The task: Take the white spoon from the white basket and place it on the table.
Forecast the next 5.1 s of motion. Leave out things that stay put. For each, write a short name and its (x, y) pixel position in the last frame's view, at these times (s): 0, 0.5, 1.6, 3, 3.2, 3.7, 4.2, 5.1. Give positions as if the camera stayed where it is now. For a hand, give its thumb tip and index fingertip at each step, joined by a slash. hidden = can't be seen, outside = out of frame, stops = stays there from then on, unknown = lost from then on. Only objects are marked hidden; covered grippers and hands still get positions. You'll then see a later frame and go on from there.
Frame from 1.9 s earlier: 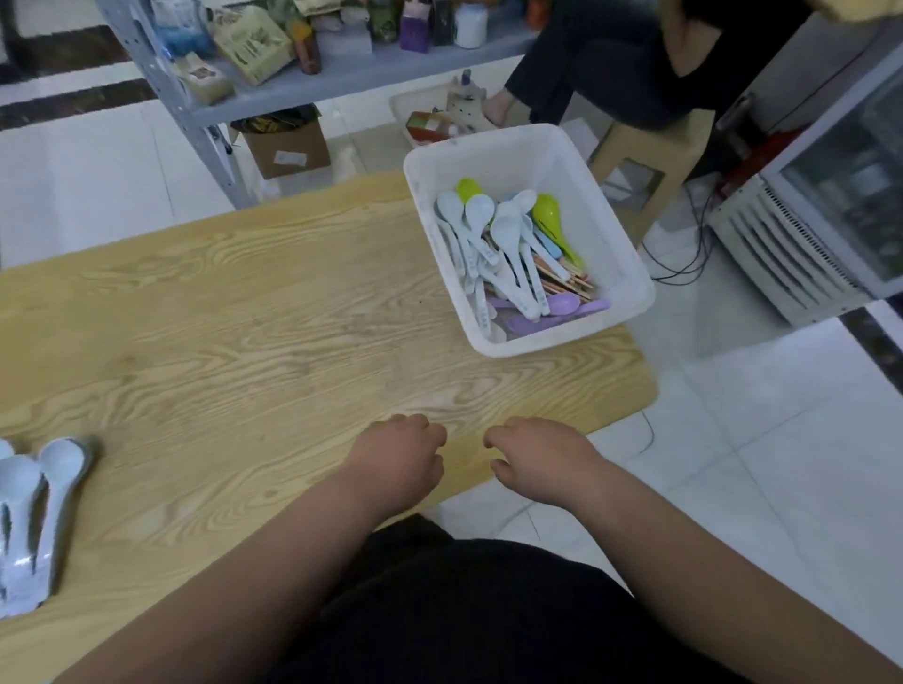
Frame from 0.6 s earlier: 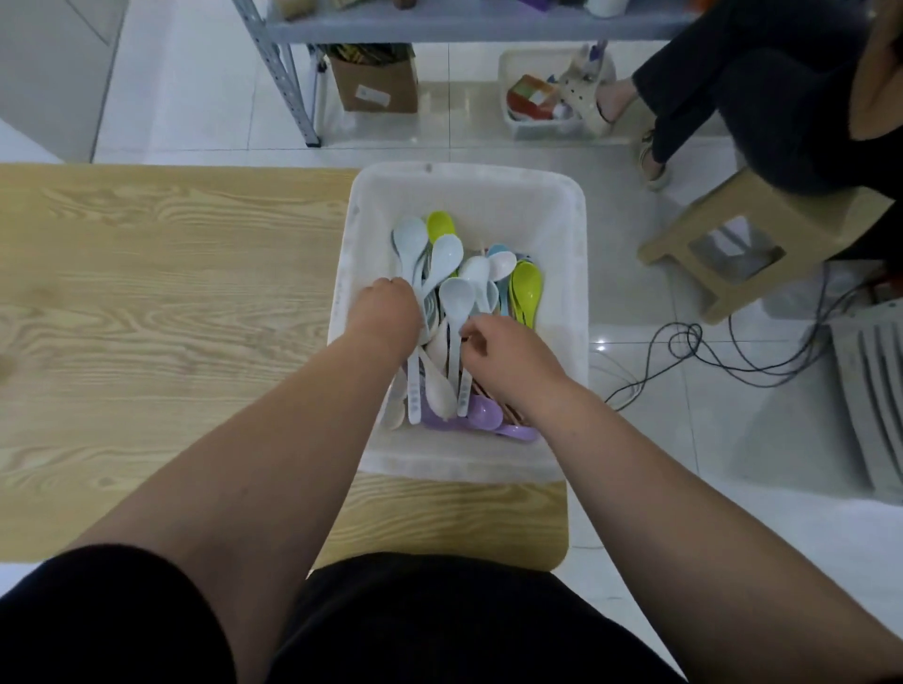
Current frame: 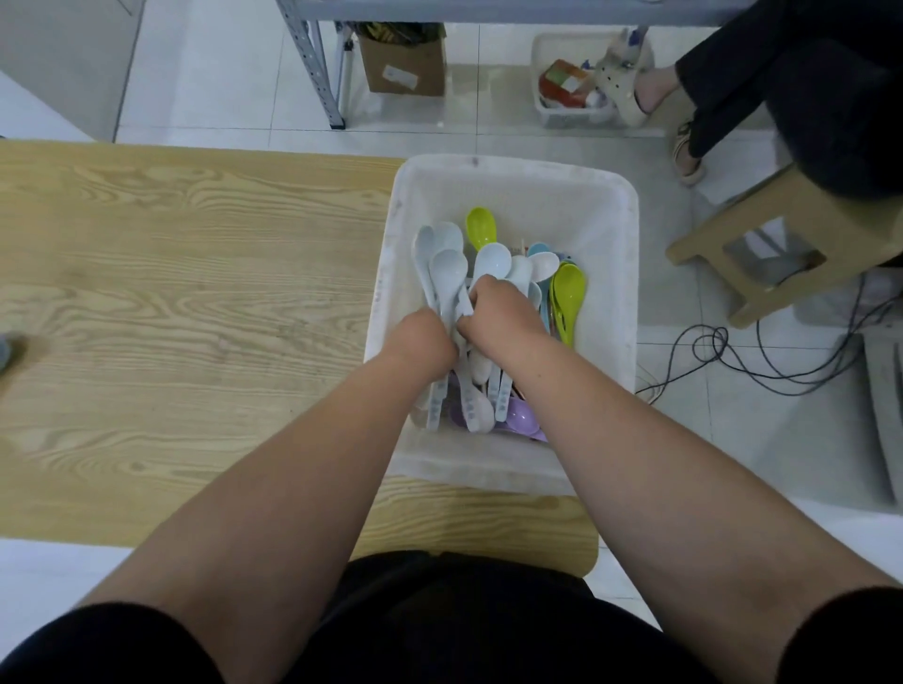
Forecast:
bunch of large bluish-white spoons: (454, 293) (447, 329) outside outside outside outside stops
left hand: (446, 341)/(436, 336) (444, 396)/(451, 375) outside outside outside outside outside (6, 541)/(45, 515)
right hand: (465, 316)/(473, 313) (468, 395)/(465, 374) outside/(55, 682) outside outside outside outside (79, 562)/(106, 536)

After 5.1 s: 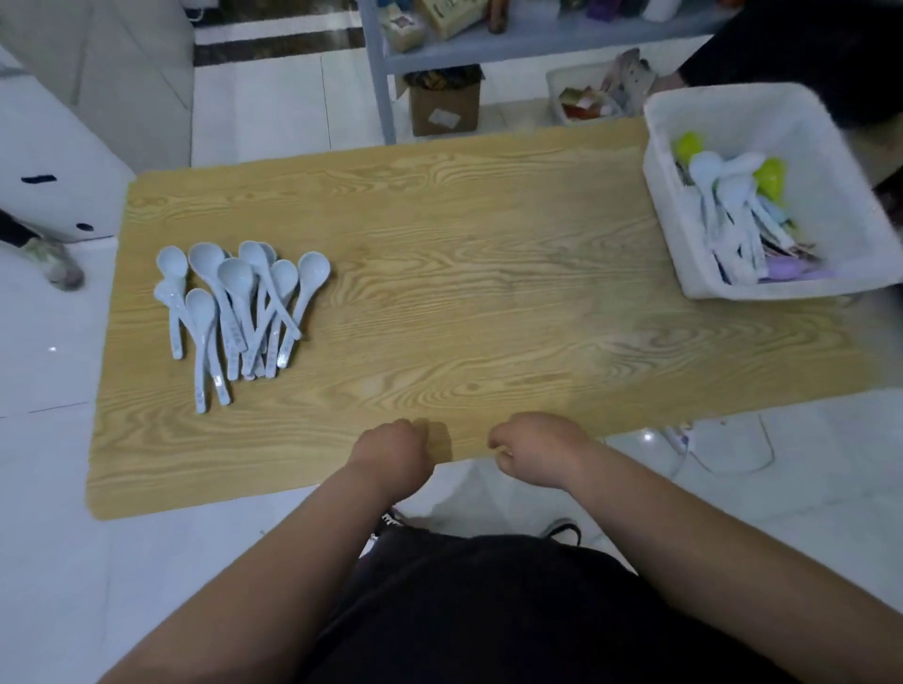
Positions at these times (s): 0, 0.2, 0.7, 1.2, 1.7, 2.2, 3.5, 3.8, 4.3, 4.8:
bunch of large bluish-white spoons: hidden hidden (710, 215) (710, 215) (710, 215) (706, 214) (760, 215) (765, 216) (708, 299) (584, 408)
left hand: (418, 453)/(421, 439) (536, 457)/(529, 436) (670, 411)/(658, 389) (740, 316)/(726, 304) (772, 245)/(755, 238) (718, 239)/(698, 226) (792, 244)/(780, 243) (794, 262)/(792, 256) (754, 363)/(750, 359) (624, 498)/(622, 471)
right hand: (500, 449)/(490, 439) (603, 458)/(600, 455) (716, 417)/(697, 397) (764, 324)/(749, 311) (803, 240)/(798, 242) (736, 228)/(757, 193) (780, 225)/(781, 219) (798, 218)/(786, 214) (736, 318)/(720, 325) (613, 432)/(607, 436)

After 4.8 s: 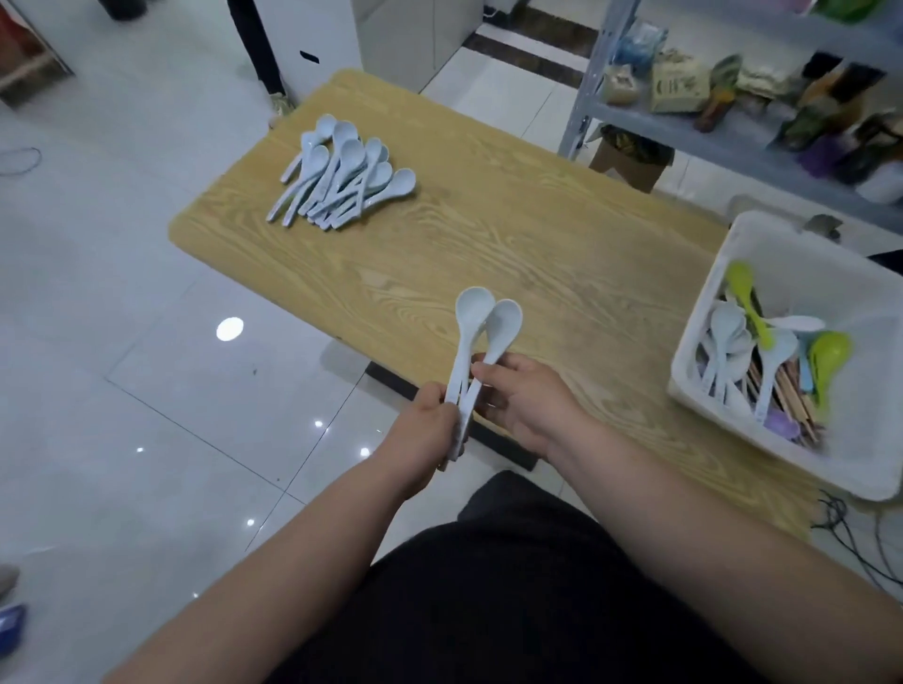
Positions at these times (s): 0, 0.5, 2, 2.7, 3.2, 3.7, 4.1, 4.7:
bunch of large bluish-white spoons: (476, 353) (414, 291) (333, 204) hidden hidden hidden hidden hidden
left hand: (446, 420)/(464, 409) (402, 324)/(410, 321) (282, 208)/(294, 187) (317, 243)/(333, 239) (425, 356)/(437, 353) (533, 387)/(541, 385) (616, 370)/(618, 366) (749, 382)/(743, 377)
right hand: (474, 369)/(467, 368) (405, 289)/(413, 288) (354, 214)/(383, 206) (364, 269)/(370, 268) (457, 379)/(464, 373) (558, 416)/(563, 416) (640, 395)/(640, 390) (783, 391)/(781, 396)

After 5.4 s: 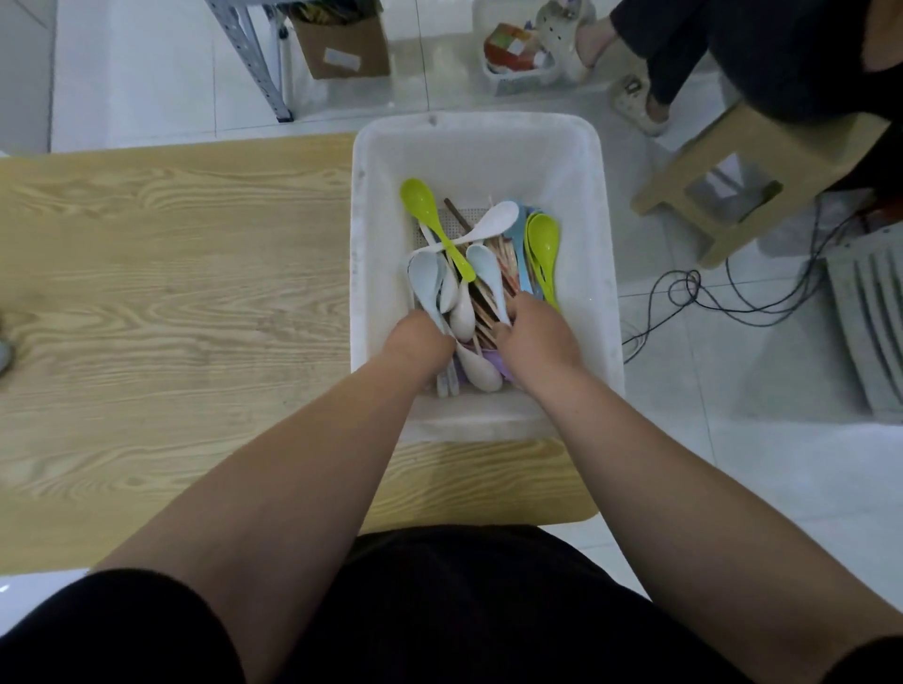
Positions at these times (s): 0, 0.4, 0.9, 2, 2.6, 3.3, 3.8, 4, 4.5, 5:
bunch of large bluish-white spoons: (456, 300) (460, 297) (352, 385) outside outside outside outside outside hidden hidden
left hand: (443, 331)/(441, 337) (470, 337)/(456, 330) (377, 421)/(367, 412) outside outside outside outside outside outside outside
right hand: (505, 320)/(509, 320) (493, 310)/(490, 326) (382, 420)/(364, 413) (10, 607)/outside outside outside outside outside outside (2, 561)/(37, 529)

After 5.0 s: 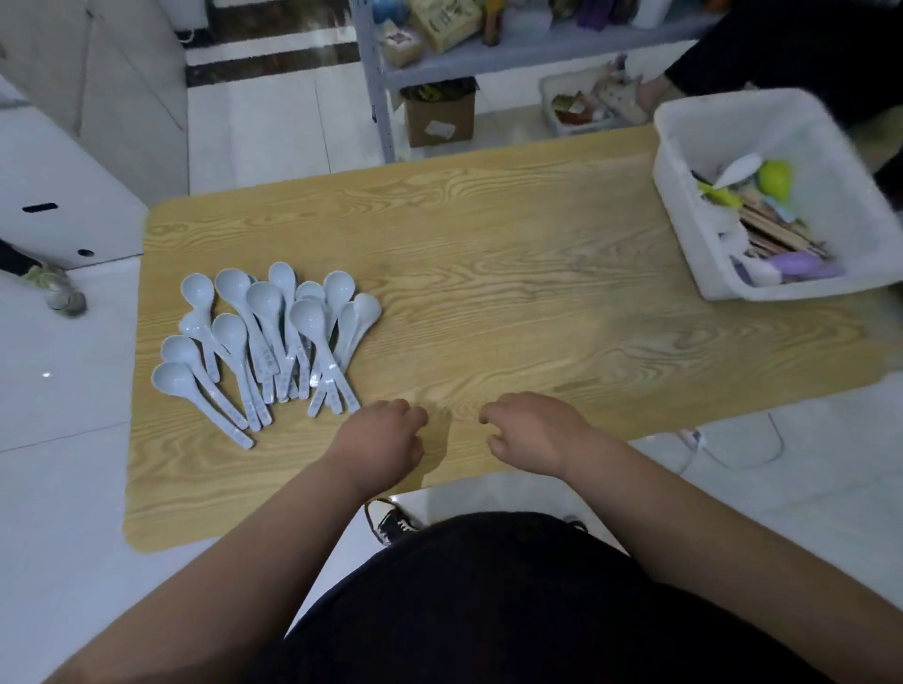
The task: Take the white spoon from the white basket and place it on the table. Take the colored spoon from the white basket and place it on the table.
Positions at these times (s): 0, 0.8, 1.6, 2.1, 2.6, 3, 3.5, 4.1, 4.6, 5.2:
bunch of small white spoons: (727, 205) (727, 205) (727, 205) (727, 205) (719, 208) (728, 213) (755, 217) (813, 229) (811, 262) (741, 356)
left hand: (417, 434)/(419, 415) (642, 417)/(634, 408) (757, 282)/(748, 275) (787, 259)/(771, 247) (753, 245)/(709, 224) (744, 242)/(699, 216) (755, 238)/(738, 242) (795, 263)/(797, 245) (801, 289)/(831, 274) (729, 366)/(759, 346)
right hand: (491, 433)/(486, 419) (709, 425)/(692, 410) (823, 270)/(798, 267) (796, 233)/(777, 227) (751, 196)/(723, 192) (764, 204)/(745, 202) (809, 218)/(800, 215) (866, 217)/(870, 206) (851, 245)/(820, 241) (762, 363)/(743, 353)

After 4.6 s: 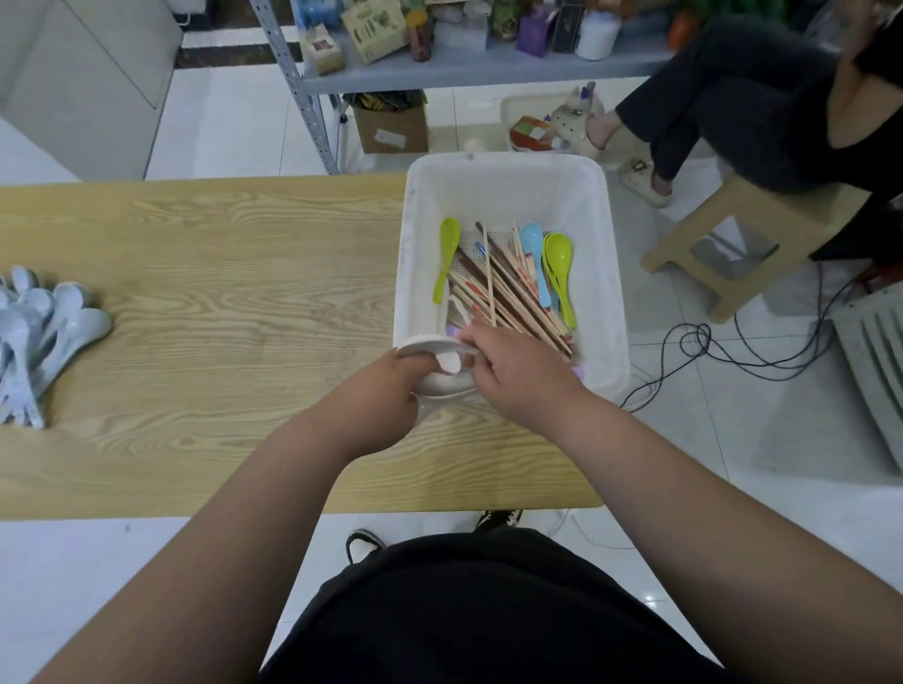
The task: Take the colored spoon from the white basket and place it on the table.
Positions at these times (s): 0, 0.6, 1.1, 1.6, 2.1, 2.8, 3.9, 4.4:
bunch of small white spoons: (442, 364) (319, 457) (284, 406) (219, 397) (177, 337) stops
small white spoon: (488, 356) (488, 356) (488, 356) (488, 356) (488, 356) (488, 356) (474, 327) (479, 340)
left hand: (404, 395)/(435, 384) (283, 468)/(305, 453) (262, 414)/(278, 405) (204, 394)/(218, 390) (151, 349)/(151, 343) (176, 389)/(192, 367) (455, 365)/(474, 358) (430, 374)/(452, 367)
right hand: (476, 354)/(457, 342) (321, 472)/(320, 455) (270, 423)/(276, 408) (214, 405)/(209, 395) (170, 345)/(171, 340) (214, 397)/(229, 377) (482, 358)/(483, 353) (504, 354)/(500, 347)

